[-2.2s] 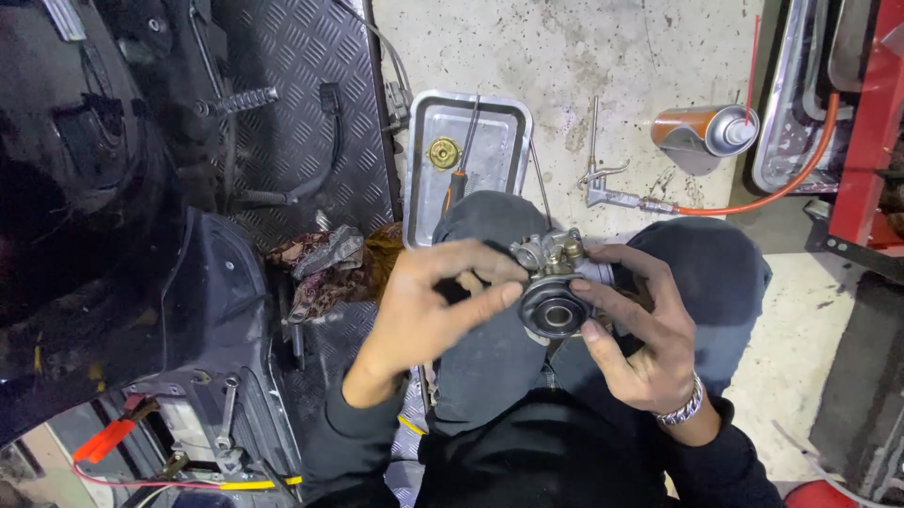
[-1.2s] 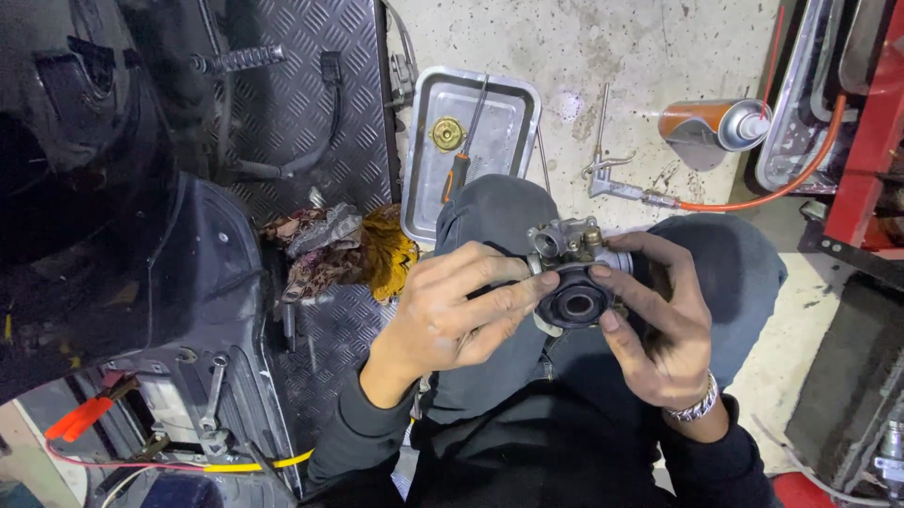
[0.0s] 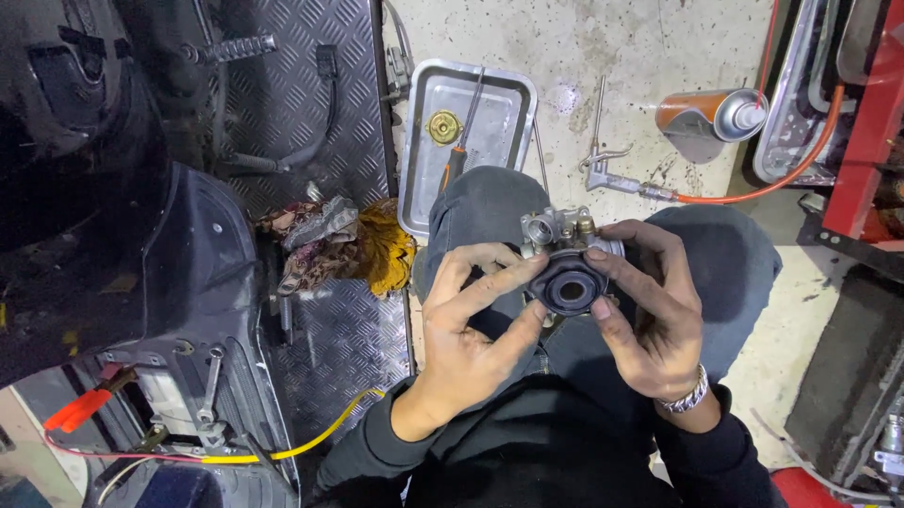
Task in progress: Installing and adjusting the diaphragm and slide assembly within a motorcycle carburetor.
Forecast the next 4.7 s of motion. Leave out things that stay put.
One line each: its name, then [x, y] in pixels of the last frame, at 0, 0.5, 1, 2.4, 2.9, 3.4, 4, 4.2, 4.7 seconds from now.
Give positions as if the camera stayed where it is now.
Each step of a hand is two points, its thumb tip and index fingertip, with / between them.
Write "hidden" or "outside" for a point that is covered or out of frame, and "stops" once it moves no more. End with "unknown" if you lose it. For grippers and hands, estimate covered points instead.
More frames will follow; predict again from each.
left hand: [544, 301]/[540, 256] [540, 303]/[537, 254] [543, 299]/[535, 247] [526, 284]/[541, 272] [528, 286]/[543, 268] [529, 283]/[534, 264] [525, 284]/[541, 267] [523, 294]/[547, 280] [521, 290]/[546, 280]

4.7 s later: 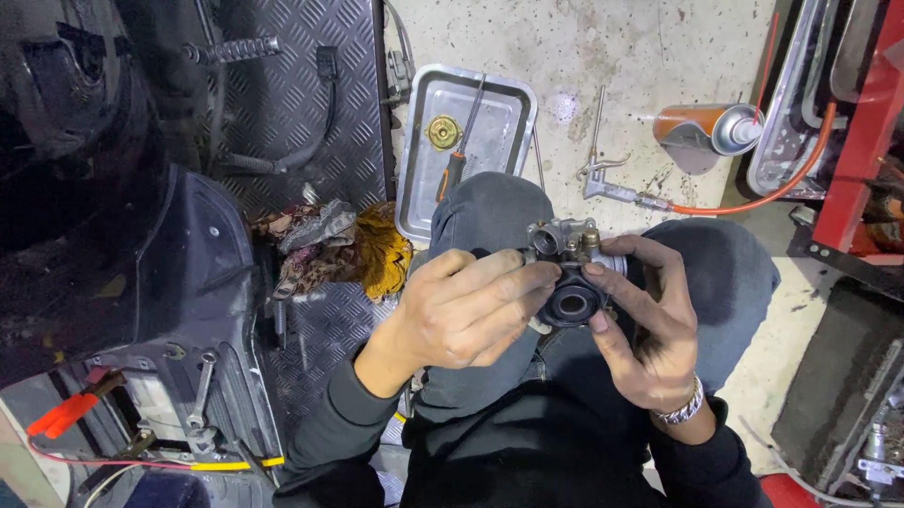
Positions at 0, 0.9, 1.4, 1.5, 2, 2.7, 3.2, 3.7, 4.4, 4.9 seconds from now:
metal carburetor with black rubber diaphragm: [571, 277] [569, 278] [569, 281] [568, 280] [567, 281] [575, 301] [580, 314] [580, 299] stops
left hand: [527, 304]/[551, 293] [524, 302]/[558, 282] [533, 303]/[560, 278] [529, 304]/[559, 277] [536, 282]/[551, 272] [555, 282]/[548, 256] [561, 297]/[554, 264] [536, 285]/[534, 268] [580, 340]/[547, 297] [579, 342]/[547, 296]
right hand: [598, 308]/[591, 263] [595, 311]/[585, 268] [594, 310]/[585, 267] [594, 309]/[585, 265] [592, 311]/[584, 268] [600, 339]/[584, 280] [604, 348]/[576, 288] [605, 335]/[572, 270] [610, 336]/[582, 269] [601, 347]/[585, 273]

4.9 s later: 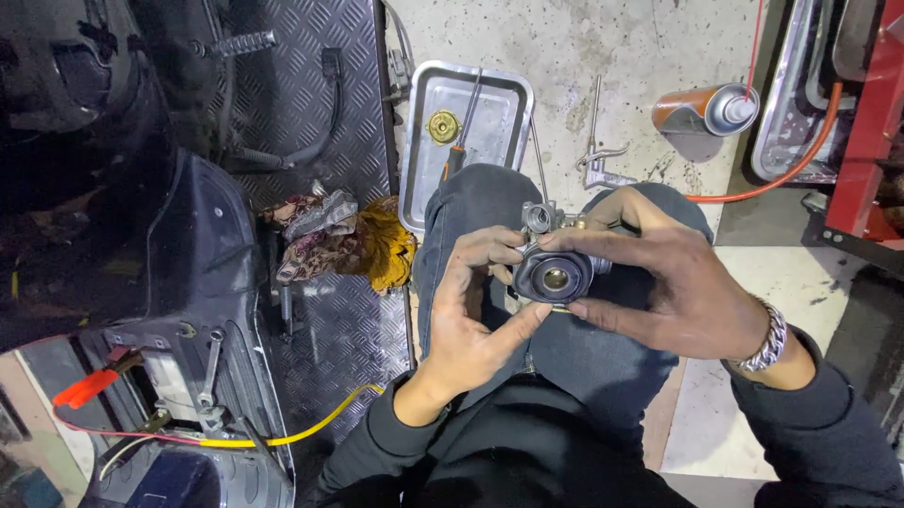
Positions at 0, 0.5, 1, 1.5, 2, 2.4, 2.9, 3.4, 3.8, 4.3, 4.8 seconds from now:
metal carburetor with black rubber diaphragm: [554, 265] [551, 266] [552, 268] [551, 266] [550, 264] [550, 264] [547, 263] [530, 270] [543, 269] stops
left hand: [546, 302]/[514, 257] [530, 303]/[513, 261] [533, 300]/[511, 262] [536, 303]/[496, 268] [535, 300]/[495, 265] [533, 301]/[494, 264] [513, 299]/[493, 259] [534, 300]/[495, 241] [502, 290]/[491, 250] [510, 281]/[503, 278] [512, 277]/[505, 272]
right hand: [574, 312]/[557, 240] [570, 312]/[550, 241] [569, 314]/[550, 244] [568, 311]/[549, 242] [568, 312]/[548, 240] [556, 312]/[549, 243] [554, 311]/[548, 245] [527, 304]/[514, 245] [539, 312]/[531, 248] [563, 321]/[558, 263] [563, 327]/[561, 267]

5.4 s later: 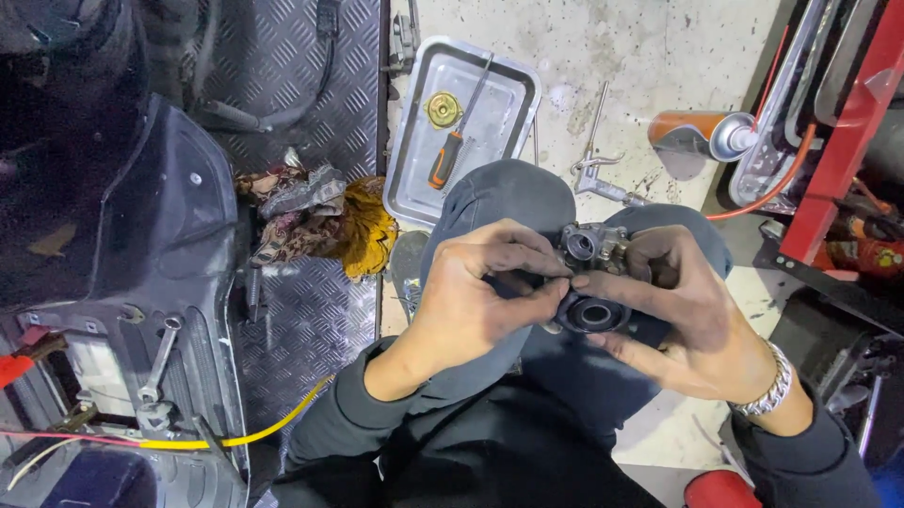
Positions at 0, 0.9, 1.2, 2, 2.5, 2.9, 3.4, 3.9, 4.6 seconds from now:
metal carburetor with black rubber diaphragm: [593, 285] [593, 279] [595, 280] [594, 281] [597, 277] [609, 263] stops
left hand: [568, 286]/[565, 275] [559, 290]/[563, 272] [559, 289]/[561, 270] [555, 290]/[560, 280] [551, 305]/[560, 277] [568, 283]/[573, 253] [567, 289]/[574, 253] [571, 289]/[566, 258] [567, 289]/[560, 272]
right hand: [600, 339]/[587, 279] [603, 336]/[589, 275] [600, 335]/[590, 271] [599, 336]/[592, 273] [603, 330]/[597, 262] [608, 315]/[600, 239] stops

